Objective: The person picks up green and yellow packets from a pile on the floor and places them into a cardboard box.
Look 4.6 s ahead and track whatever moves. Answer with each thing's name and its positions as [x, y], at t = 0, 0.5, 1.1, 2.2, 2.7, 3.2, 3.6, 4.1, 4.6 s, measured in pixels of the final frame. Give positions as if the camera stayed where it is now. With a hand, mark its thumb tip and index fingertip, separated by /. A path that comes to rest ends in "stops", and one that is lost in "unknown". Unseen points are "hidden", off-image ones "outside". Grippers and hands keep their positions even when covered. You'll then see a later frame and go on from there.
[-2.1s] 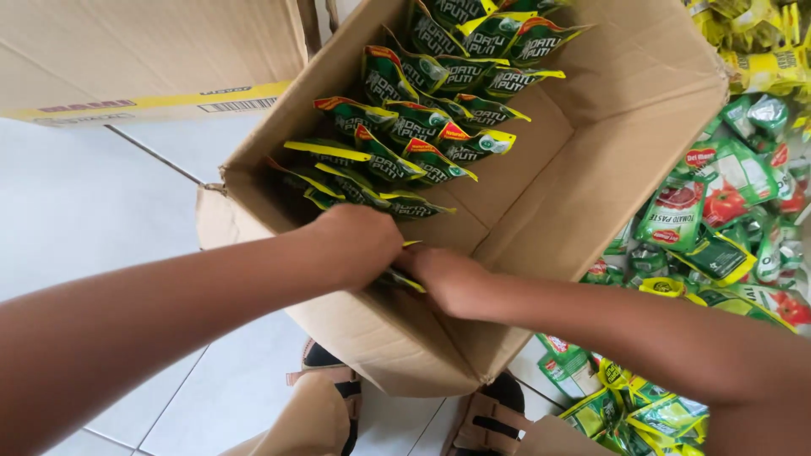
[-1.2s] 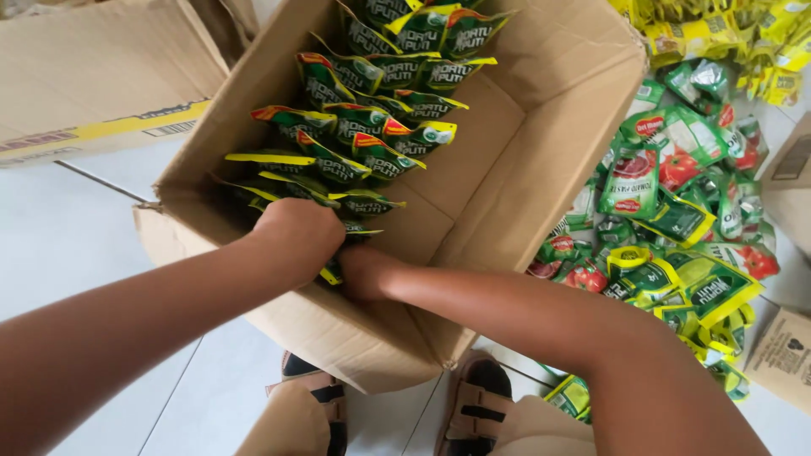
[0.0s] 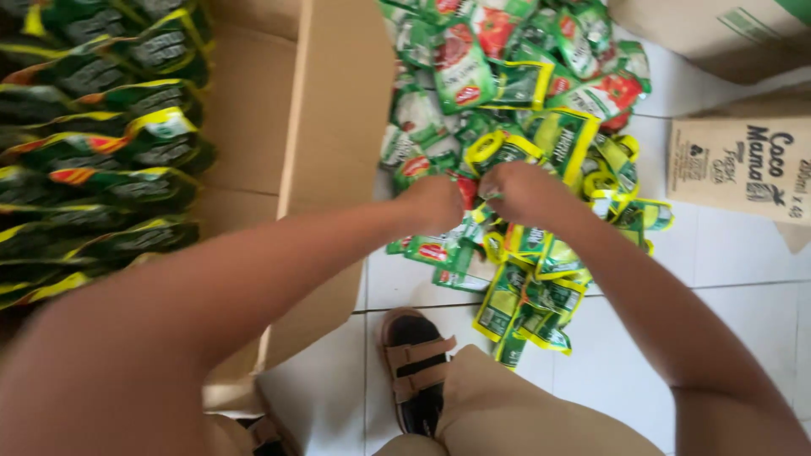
green and yellow Datu Puti packet: hidden [481, 216] [458, 183] [242, 31] [251, 22] [222, 19] [199, 16] stops
green and yellow Datu Puti packet: hidden hidden hidden hidden hidden hidden hidden [481, 224] [432, 152]
left hand: [454, 215]/[451, 218] [483, 236]/[486, 178] [449, 165]/[443, 167] outside [209, 17]/[212, 17] outside [471, 163]/[467, 161] [487, 241]/[481, 212] [445, 160]/[425, 189]
right hand: [490, 213]/[480, 200] [501, 211]/[501, 197] [471, 192]/[463, 153] outside outside outside [485, 185]/[483, 181] [499, 216]/[497, 210] [460, 204]/[458, 135]

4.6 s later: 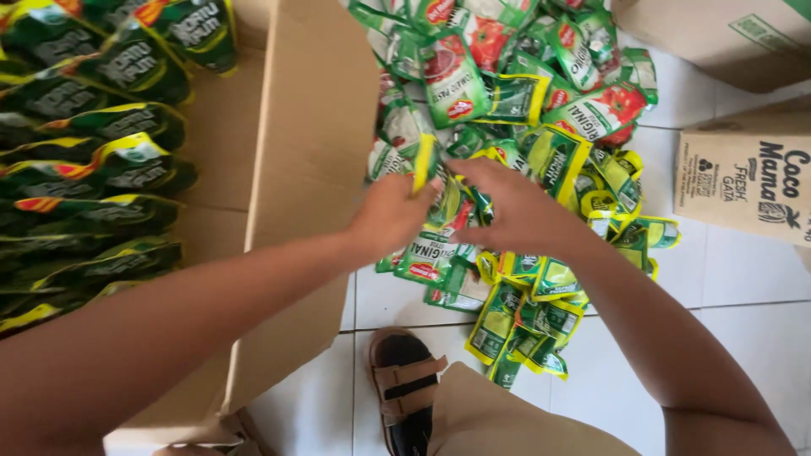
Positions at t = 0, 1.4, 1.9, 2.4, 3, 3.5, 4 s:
green and yellow Datu Puti packet: [428, 171] [192, 76] [192, 81] [178, 77] stops
green and yellow Datu Puti packet: hidden hidden hidden hidden [495, 260] [511, 251] [442, 137]
left hand: [439, 183]/[420, 211] [165, 72]/[163, 63] [160, 92]/[161, 85] [300, 74]/[285, 63] [476, 271]/[477, 263] [515, 269]/[497, 249] [388, 156]/[388, 149]
right hand: [454, 231]/[453, 159] [207, 50]/[212, 49] [202, 46]/[200, 42] [364, 100]/[350, 90] [511, 248]/[496, 239] [529, 237]/[528, 233] [466, 149]/[474, 131]

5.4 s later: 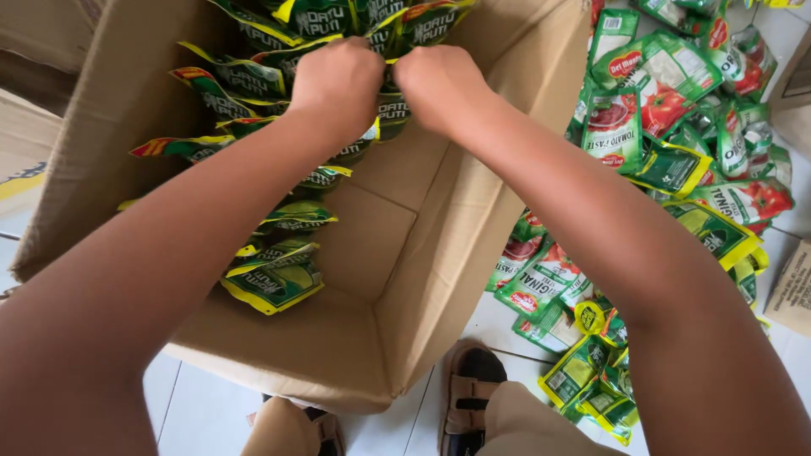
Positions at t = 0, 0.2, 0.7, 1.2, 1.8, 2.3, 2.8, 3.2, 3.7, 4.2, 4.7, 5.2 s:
green and yellow Datu Puti packet: [602, 319] [602, 319] [602, 319] [586, 304] [627, 303] [712, 148] [405, 162] [377, 159] [400, 159] [386, 158] stops
green and yellow Datu Puti packet: hidden hidden hidden hidden hidden [601, 311] [601, 311] [601, 311] [601, 311] [601, 311] [570, 299] [582, 296]
left hand: [362, 93]/[363, 84] [379, 114]/[363, 91] [568, 189]/[560, 176] [566, 307]/[563, 296] [609, 302]/[593, 298] [656, 150]/[672, 131] [394, 154]/[381, 152] [348, 156]/[343, 152] [389, 172]/[377, 150] [587, 267]/[577, 262] [552, 302]/[557, 284] [557, 298]/[556, 283]
right hand: [420, 90]/[415, 90] [429, 101]/[428, 96] [590, 191]/[598, 186] [616, 301]/[598, 287] [657, 305]/[654, 294] [801, 144]/[799, 130] [425, 151]/[428, 137] [408, 147]/[400, 145] [434, 168]/[424, 157] [597, 281]/[587, 267] [588, 310]/[580, 289] [596, 305]/[594, 288]

